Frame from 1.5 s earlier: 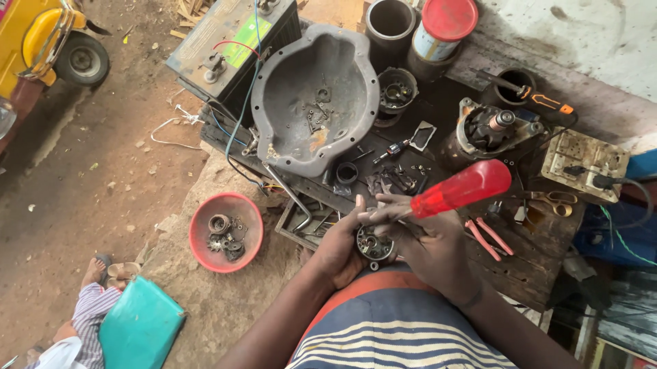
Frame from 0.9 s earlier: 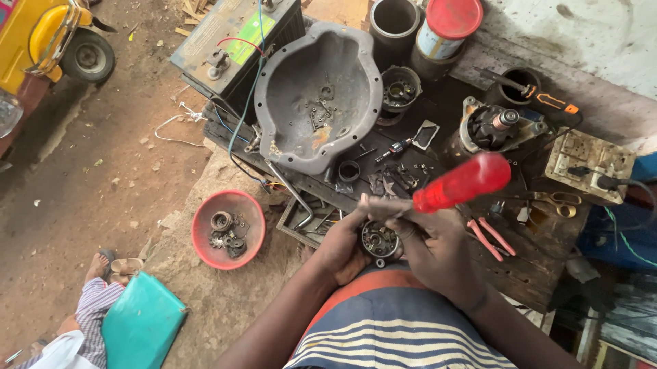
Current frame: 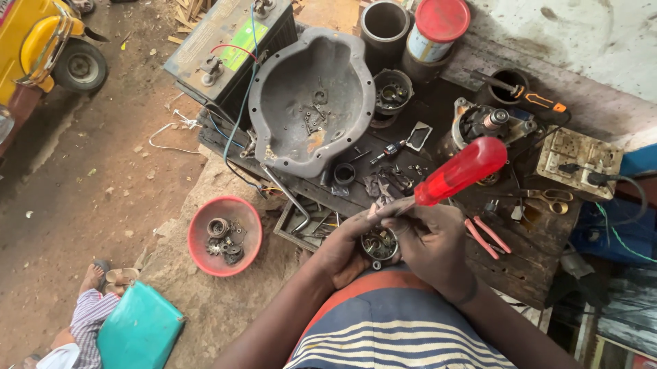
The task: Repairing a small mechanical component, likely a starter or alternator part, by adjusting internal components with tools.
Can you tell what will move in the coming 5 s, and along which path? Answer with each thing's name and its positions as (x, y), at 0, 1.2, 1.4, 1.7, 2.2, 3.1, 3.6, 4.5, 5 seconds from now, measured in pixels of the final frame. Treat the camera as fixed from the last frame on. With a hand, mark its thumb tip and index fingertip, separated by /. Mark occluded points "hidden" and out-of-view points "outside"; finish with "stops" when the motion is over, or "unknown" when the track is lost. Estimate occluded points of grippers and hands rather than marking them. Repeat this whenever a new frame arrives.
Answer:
red-handled screwdriver: (443, 182) (471, 284) (479, 297) (483, 308) (494, 309) (452, 240) (459, 216) (459, 216) hidden
round metal starter brush holder cap: (378, 243) (373, 258) hidden hidden hidden (417, 234) (452, 232) (408, 216) (414, 202)
left hand: (374, 212)/(395, 208) (377, 226)/(372, 239) (390, 233)/(382, 250) (409, 234)/(390, 257) (420, 231)/(398, 256) (392, 189)/(434, 199) (442, 205)/(464, 206) (405, 202)/(416, 196) (405, 213)/(407, 170)
right hand: (386, 217)/(382, 212) (526, 316)/(499, 273) (517, 330)/(510, 292) (513, 334)/(510, 316) (510, 331)/(508, 319) (452, 256)/(464, 257) (476, 254)/(485, 221) (400, 239)/(406, 217) (402, 219)/(417, 198)

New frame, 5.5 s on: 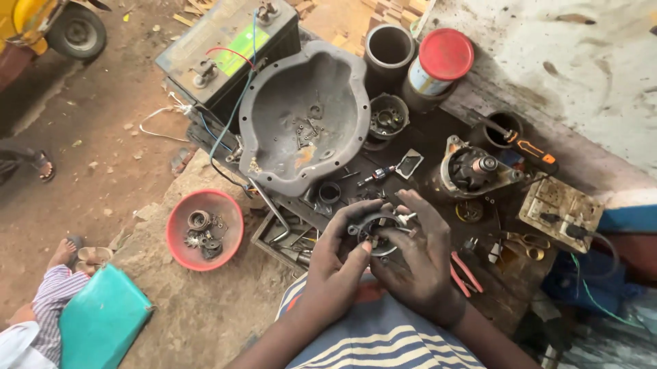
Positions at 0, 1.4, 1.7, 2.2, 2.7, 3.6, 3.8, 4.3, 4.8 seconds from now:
round metal starter brush holder cap: (378, 233) (385, 238) (384, 239) (402, 241) (385, 241) (360, 238) (364, 235) (379, 236) (367, 252)
left hand: (369, 247)/(378, 204) (390, 253)/(387, 208) (383, 254)/(382, 210) (389, 272)/(386, 226) (375, 254)/(379, 223) (358, 249)/(355, 228) (358, 248)/(359, 226) (367, 270)/(367, 242) (355, 289)/(359, 259)
right hand: (369, 249)/(383, 225) (384, 259)/(392, 236) (380, 260)/(391, 235) (385, 262)/(407, 236) (375, 260)/(390, 241) (361, 255)/(367, 235) (361, 253)/(369, 234) (369, 261)/(384, 235) (358, 286)/(367, 250)

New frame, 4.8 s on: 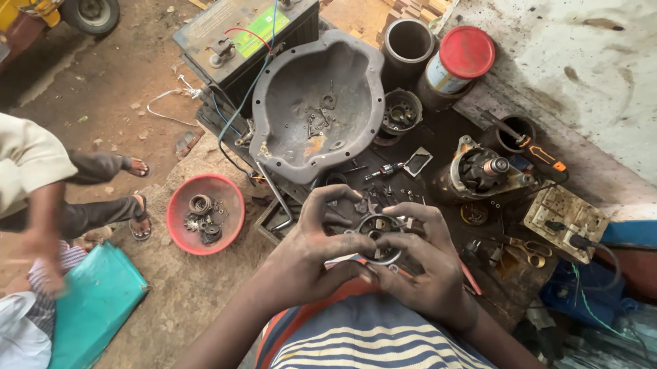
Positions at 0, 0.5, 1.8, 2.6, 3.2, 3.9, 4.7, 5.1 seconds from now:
round metal starter brush holder cap: (380, 239) (372, 250) (363, 248) (367, 252) (367, 254) (369, 256) stops
left hand: (365, 275)/(371, 246) (358, 284)/(365, 258) (351, 272)/(355, 253) (354, 272)/(369, 258) (356, 276)/(370, 258) stops
right hand: (368, 273)/(380, 237) (364, 281)/(372, 249) (400, 245)/(400, 221) (373, 253)/(375, 238) (376, 260)/(378, 244) (377, 249)/(382, 239) (379, 266)/(376, 246) (388, 261)/(382, 237)

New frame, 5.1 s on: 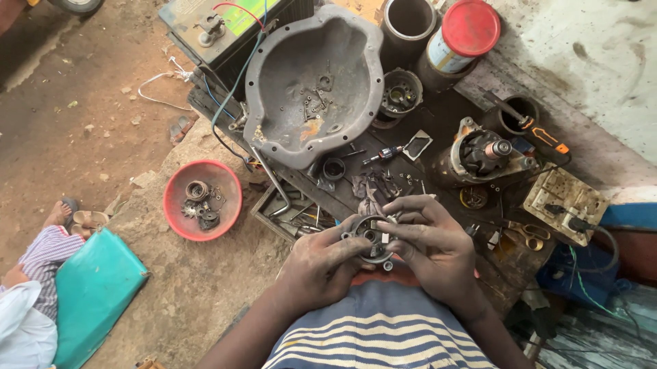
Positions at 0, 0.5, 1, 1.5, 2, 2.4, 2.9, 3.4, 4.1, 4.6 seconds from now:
left hand: (359, 264)/(372, 246) (360, 264)/(371, 247) (357, 266)/(372, 247) (364, 273)/(375, 251) (365, 273)/(374, 250) (370, 276)/(376, 257) (367, 278)/(376, 257) (367, 272)/(376, 254) (369, 280)/(378, 260) (365, 275)/(370, 256)
right hand: (389, 247)/(383, 222) (382, 246)/(393, 229) (379, 246)/(385, 230) (381, 250)/(383, 234) (382, 248)/(380, 234) (389, 266)/(383, 242) (400, 264)/(405, 249) (396, 261)/(403, 243) (388, 249)/(388, 238) (389, 255)/(398, 244)

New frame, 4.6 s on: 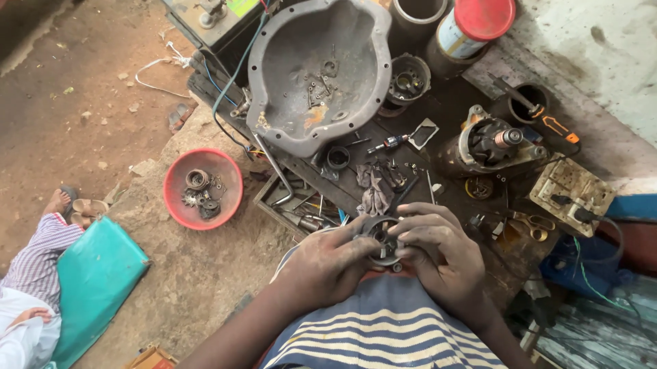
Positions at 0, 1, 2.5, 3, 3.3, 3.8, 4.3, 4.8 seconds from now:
round metal starter brush holder cap: (383, 241) (379, 248) (393, 244) (402, 244) (399, 241) (396, 233) (393, 232) (399, 219)
left hand: (372, 268)/(378, 249) (376, 247)/(390, 222) (387, 235)/(392, 220) (390, 234)/(395, 227) (381, 229)/(384, 221) (377, 226)/(371, 203) (375, 232)/(364, 210) (382, 230)/(361, 217)
right hand: (397, 248)/(407, 237) (382, 254)/(388, 240) (405, 245)/(410, 232) (400, 250)/(403, 234) (398, 245)/(402, 233) (394, 240)/(395, 232) (393, 237)/(393, 225) (397, 231)/(399, 216)

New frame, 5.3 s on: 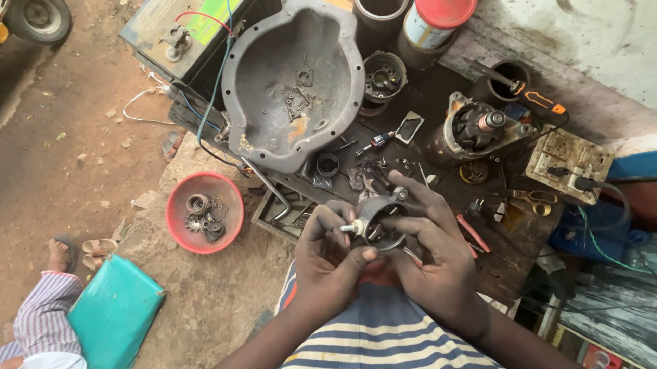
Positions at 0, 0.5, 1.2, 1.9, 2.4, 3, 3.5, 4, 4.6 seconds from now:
round metal starter brush holder cap: (382, 222) (388, 213) (390, 207) (380, 217) (383, 219) (385, 219) (378, 215) (342, 228) (335, 245)
left hand: (375, 251)/(342, 237) (380, 242)/(350, 222) (380, 221)/(377, 173) (365, 227)/(364, 178) (372, 232)/(364, 179) (370, 230)/(366, 192) (366, 220)/(364, 184) (333, 235)/(329, 204) (324, 250)/(322, 218)
right hand: (374, 248)/(383, 221) (384, 235)/(385, 222) (387, 229)/(387, 217) (383, 230)/(380, 219) (387, 232)/(384, 215) (386, 235)/(387, 217) (383, 232)/(381, 214) (356, 256)/(347, 227) (438, 53)/(449, 34)

